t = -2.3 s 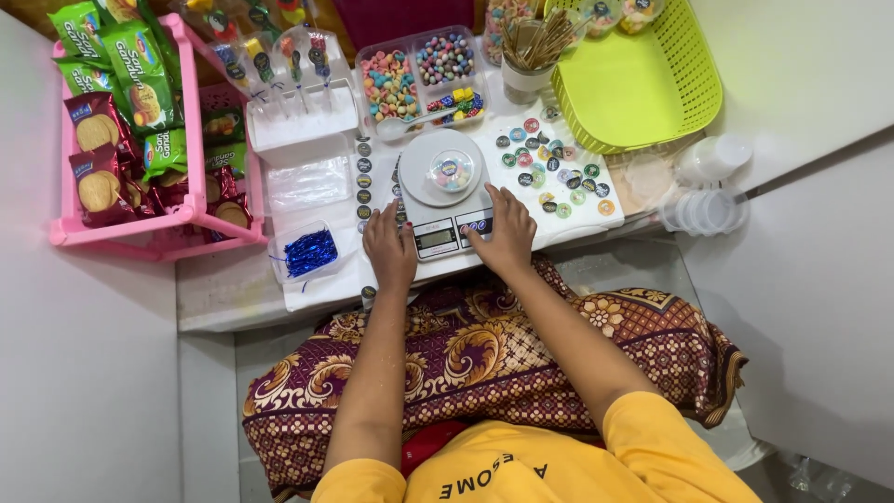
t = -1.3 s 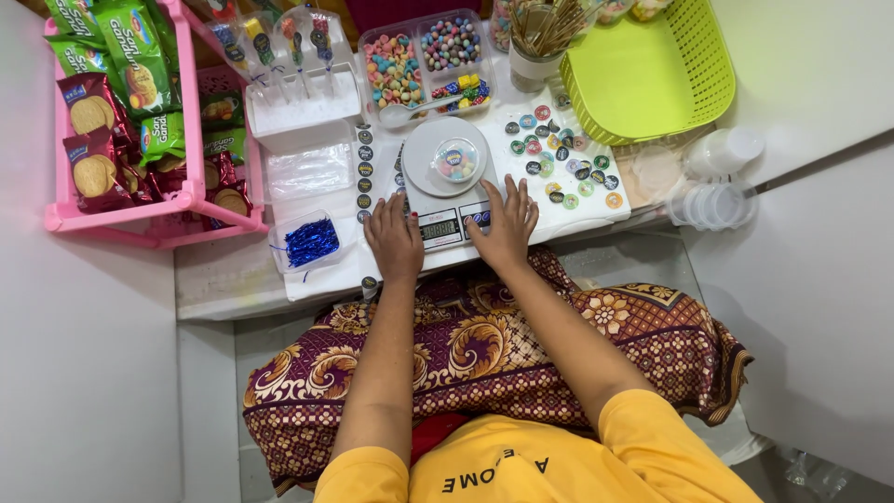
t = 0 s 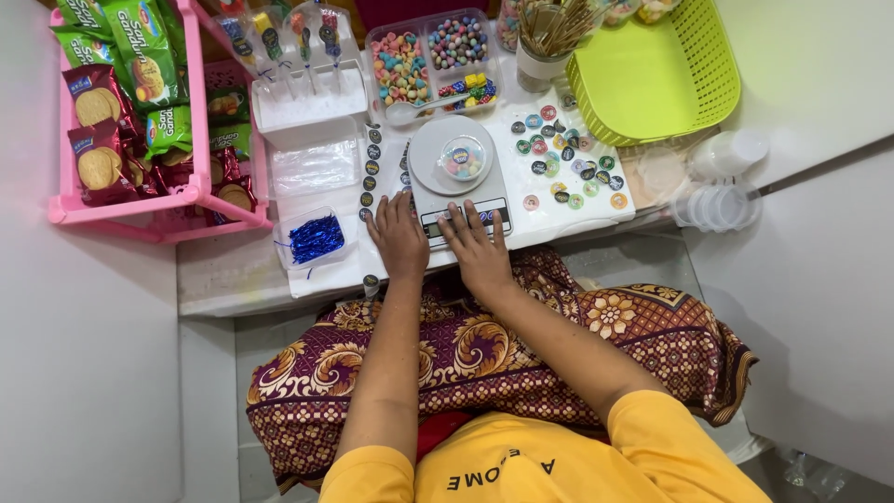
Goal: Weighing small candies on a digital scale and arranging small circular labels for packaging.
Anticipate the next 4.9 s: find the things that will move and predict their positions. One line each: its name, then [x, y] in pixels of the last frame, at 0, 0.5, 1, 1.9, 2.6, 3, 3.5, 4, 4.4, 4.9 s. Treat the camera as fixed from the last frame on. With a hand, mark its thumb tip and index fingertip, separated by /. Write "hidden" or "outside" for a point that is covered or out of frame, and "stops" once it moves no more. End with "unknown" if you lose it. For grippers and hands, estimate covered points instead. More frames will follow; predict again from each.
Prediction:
lidded candy cup with round label: [462, 159] [462, 159] [462, 159] [462, 159] [462, 159] [462, 159] [462, 159] [471, 158] [586, 111] [659, 87]
right hand: [464, 243]/[437, 218] [456, 257]/[457, 255] [471, 220]/[495, 182] [471, 219]/[497, 179] [459, 223]/[498, 176] [466, 217]/[499, 176] [491, 178]/[502, 156] [493, 164]/[498, 135] [618, 119]/[629, 89] [687, 85]/[704, 69]

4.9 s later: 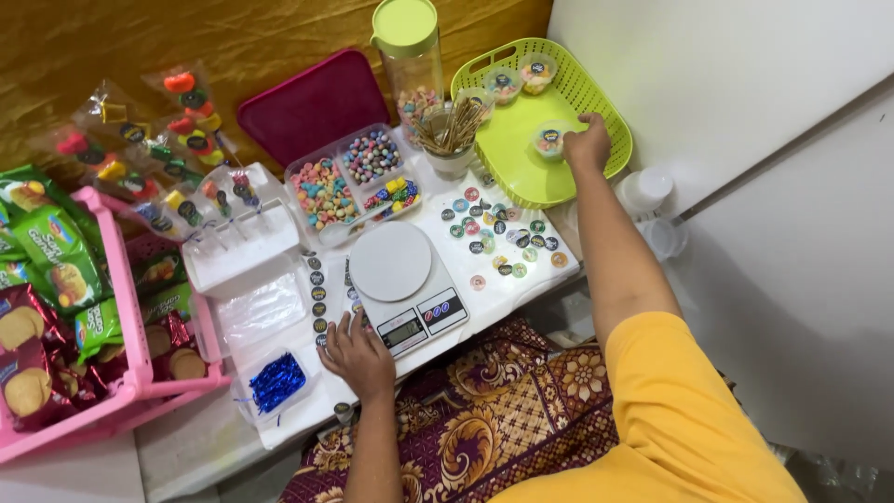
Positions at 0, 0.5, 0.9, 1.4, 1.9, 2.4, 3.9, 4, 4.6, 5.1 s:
lidded candy cup with round label: [553, 141] [554, 102] stops
clear open plastic cup: [650, 187] [650, 187] [645, 192] [640, 198] [665, 181] [472, 265] [386, 275] stops
small clear plastic spoon: [355, 225] [355, 225] [355, 225] [355, 225] [355, 225] [355, 225] [350, 222] [347, 221] [327, 203] [335, 215]
left hand: [368, 329]/[362, 311] [369, 334]/[362, 312] [367, 334]/[361, 312] [368, 333]/[362, 313] [364, 332]/[358, 313] [414, 357]/[353, 312] [360, 336]/[345, 315] stops
right hand: [576, 134]/[585, 116] [579, 127]/[598, 97] [608, 136]/[614, 120] [632, 201]/[653, 181] [651, 191]/[685, 161] [463, 292]/[462, 222] [358, 212]/[352, 202] [347, 205]/[347, 199] [315, 204]/[323, 203] [333, 205]/[337, 205]

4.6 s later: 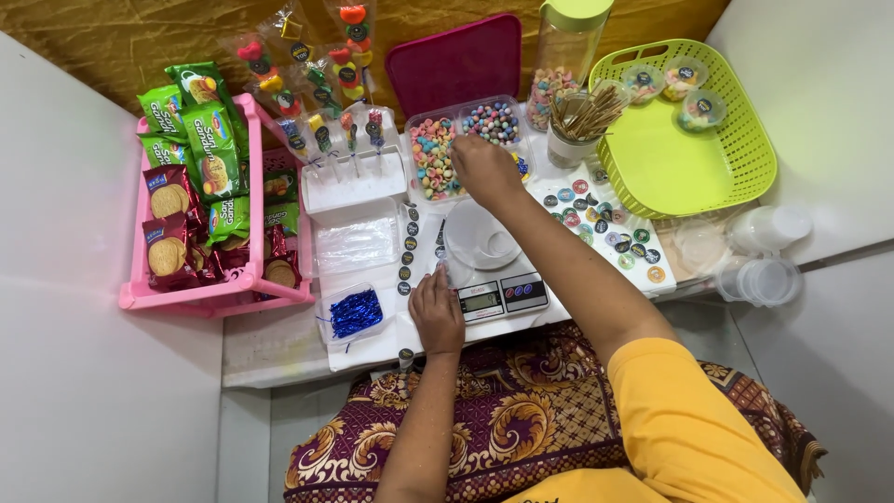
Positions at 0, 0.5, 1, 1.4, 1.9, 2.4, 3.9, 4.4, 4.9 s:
small clear plastic spoon: [454, 156] [454, 171] [472, 174] [460, 168] [452, 169] [475, 179] [508, 246] [466, 186] [459, 183]
right hand: [452, 152]/[457, 154] [462, 159]/[463, 160] [504, 158]/[496, 162] [465, 164]/[464, 163] [459, 159]/[456, 156] [501, 161]/[491, 166] [526, 248]/[519, 248] [468, 177]/[469, 176] [476, 164]/[469, 168]

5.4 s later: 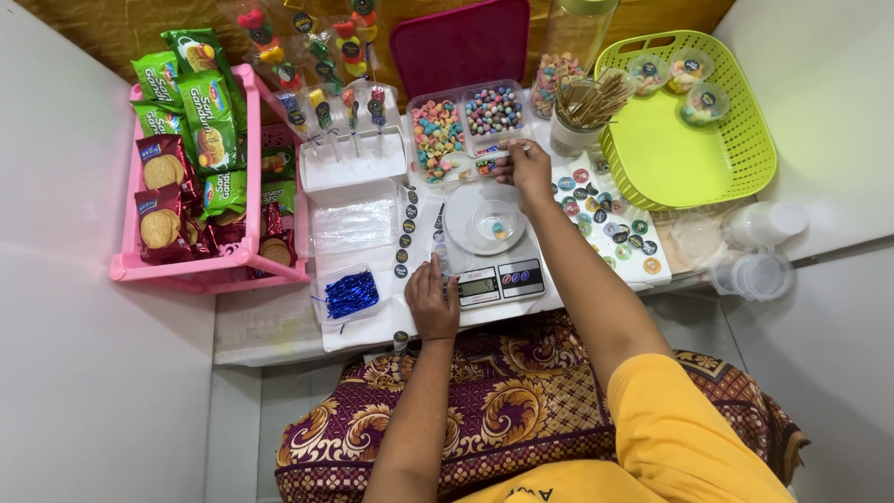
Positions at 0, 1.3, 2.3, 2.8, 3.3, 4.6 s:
small clear plastic spoon: [479, 161] [509, 223] [501, 229] [500, 235] [471, 168] [491, 163]
right hand: [515, 141]/[503, 146] [526, 229]/[523, 229] [515, 240]/[515, 237] [516, 241]/[512, 241] [475, 164]/[473, 160] [533, 141]/[523, 146]

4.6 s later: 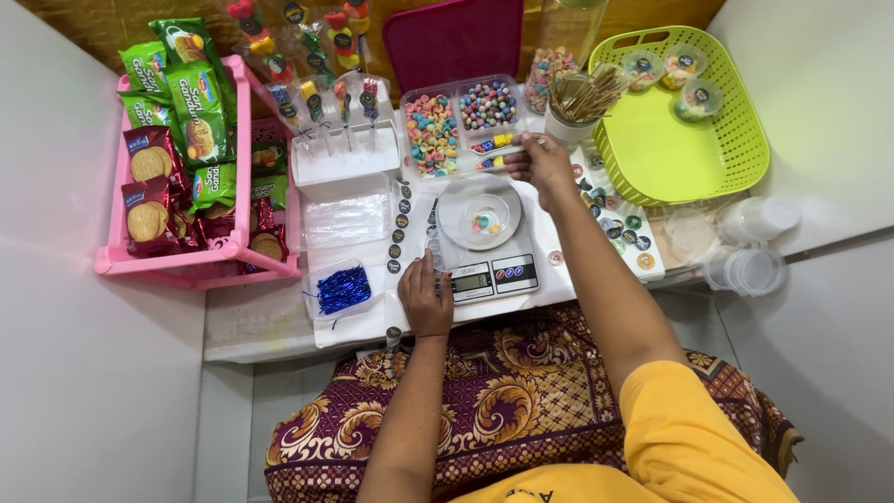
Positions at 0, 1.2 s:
small clear plastic spoon: [485, 158] [499, 204]
right hand: [528, 135]/[517, 141] [507, 197]/[506, 198]

